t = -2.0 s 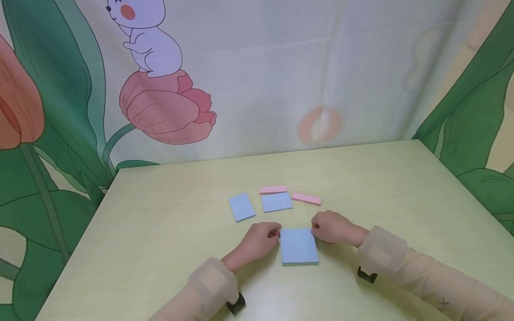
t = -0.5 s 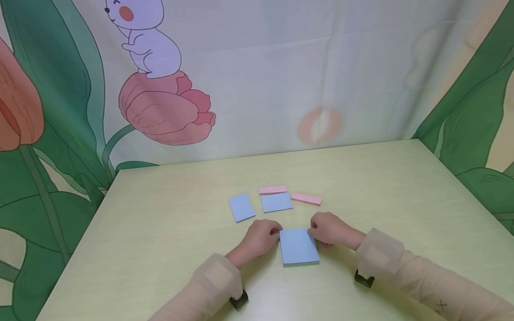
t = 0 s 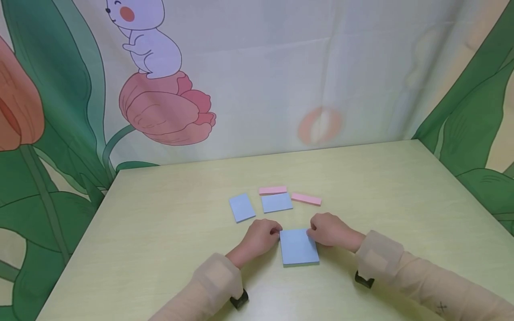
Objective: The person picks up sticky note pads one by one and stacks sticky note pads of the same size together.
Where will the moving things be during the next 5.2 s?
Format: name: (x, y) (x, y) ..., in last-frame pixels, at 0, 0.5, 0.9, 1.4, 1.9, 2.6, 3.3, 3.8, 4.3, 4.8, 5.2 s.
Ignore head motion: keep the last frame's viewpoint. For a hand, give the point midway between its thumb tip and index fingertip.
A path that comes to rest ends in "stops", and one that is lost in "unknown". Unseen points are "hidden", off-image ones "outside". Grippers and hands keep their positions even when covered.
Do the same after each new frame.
large square blue sticky note pad: (299, 247) (300, 247) (300, 247) (299, 247) (299, 247) (296, 248) (286, 248) (278, 246) stops
left hand: (272, 225) (273, 227) (286, 253) (284, 250) (284, 250) (281, 252) (270, 253) (262, 251) (260, 253) (256, 240) (247, 237)
right hand: (301, 226) (301, 215) (288, 218) (286, 222) (286, 223) (284, 225) (276, 225) (270, 224) (270, 222) (286, 217) (290, 235)

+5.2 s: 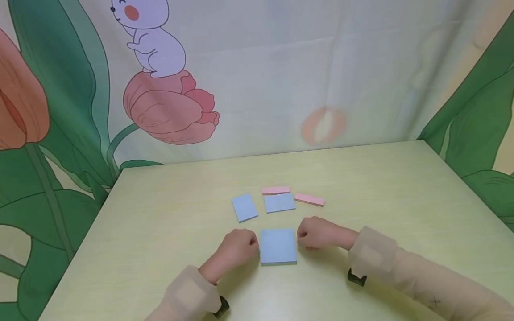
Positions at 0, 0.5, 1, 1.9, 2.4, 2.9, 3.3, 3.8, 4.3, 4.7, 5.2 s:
small rectangular blue sticky note pad: (279, 202) (279, 202) (279, 202) (279, 202) (282, 205) (284, 206) (285, 207) (285, 207) (286, 208) stops
left hand: (250, 237) (251, 231) (257, 215) (261, 202) (264, 204) (267, 206) (267, 208) (265, 202) stops
right hand: (293, 235) (292, 231) (287, 216) (283, 195) (285, 193) (287, 194) (287, 193) (291, 201) (290, 206) (290, 203) (291, 198)

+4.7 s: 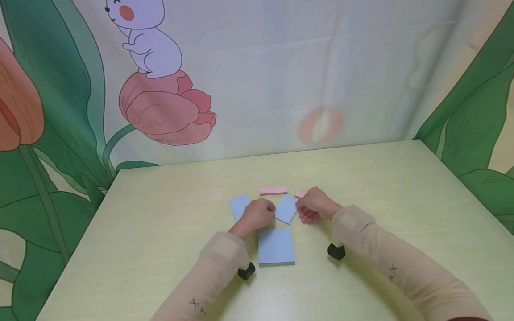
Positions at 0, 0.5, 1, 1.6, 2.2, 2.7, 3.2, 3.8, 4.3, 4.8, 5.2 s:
small rectangular blue sticky note pad: (286, 210) (287, 209) (288, 209) (293, 212) (297, 213) (301, 217) (307, 221) (309, 223) (312, 225) (314, 227) (314, 229)
left hand: (266, 205) (264, 204) (267, 205) (272, 207) (276, 210) (278, 214) (282, 216) (285, 217) (287, 219) stops
right hand: (288, 203) (289, 198) (288, 198) (289, 199) (294, 201) (297, 204) (302, 206) (305, 209) (307, 211) stops

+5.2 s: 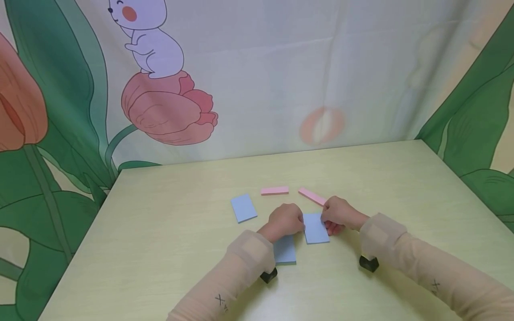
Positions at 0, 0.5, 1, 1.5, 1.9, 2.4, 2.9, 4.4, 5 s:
left hand: (291, 220) (291, 220) (288, 217) (282, 212) (277, 209) (268, 208) (258, 209) (233, 209) (237, 211)
right hand: (310, 214) (310, 214) (309, 214) (310, 213) (310, 212) (305, 207) (297, 204) (286, 201) (284, 201)

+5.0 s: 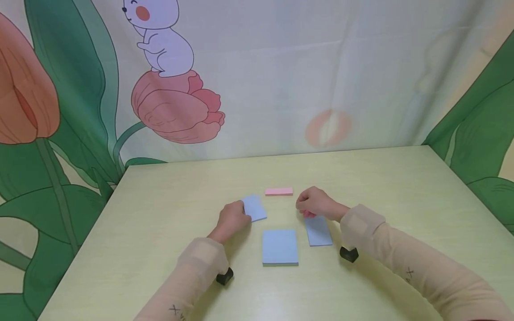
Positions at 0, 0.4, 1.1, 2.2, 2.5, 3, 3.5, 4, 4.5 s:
small rectangular blue sticky note pad: (254, 209) (261, 210) (267, 210) (277, 210) stops
left hand: (241, 211) (246, 211) (251, 208) (259, 208) (260, 209) (261, 208) (250, 208) (241, 209) (246, 205)
right hand: (288, 203) (287, 204) (280, 201) (276, 200) (276, 200) (278, 200) (274, 201) (271, 201) (288, 199)

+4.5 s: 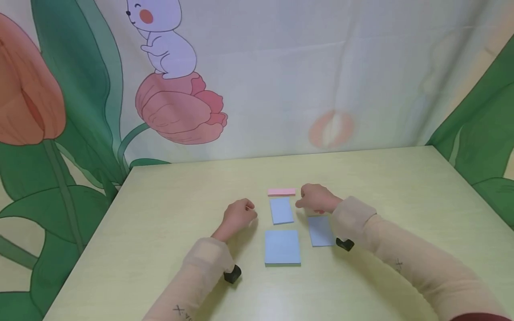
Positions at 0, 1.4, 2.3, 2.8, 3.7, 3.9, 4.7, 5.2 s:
left hand: (249, 205) (270, 203) (276, 201) stops
right hand: (291, 199) (311, 212) stops

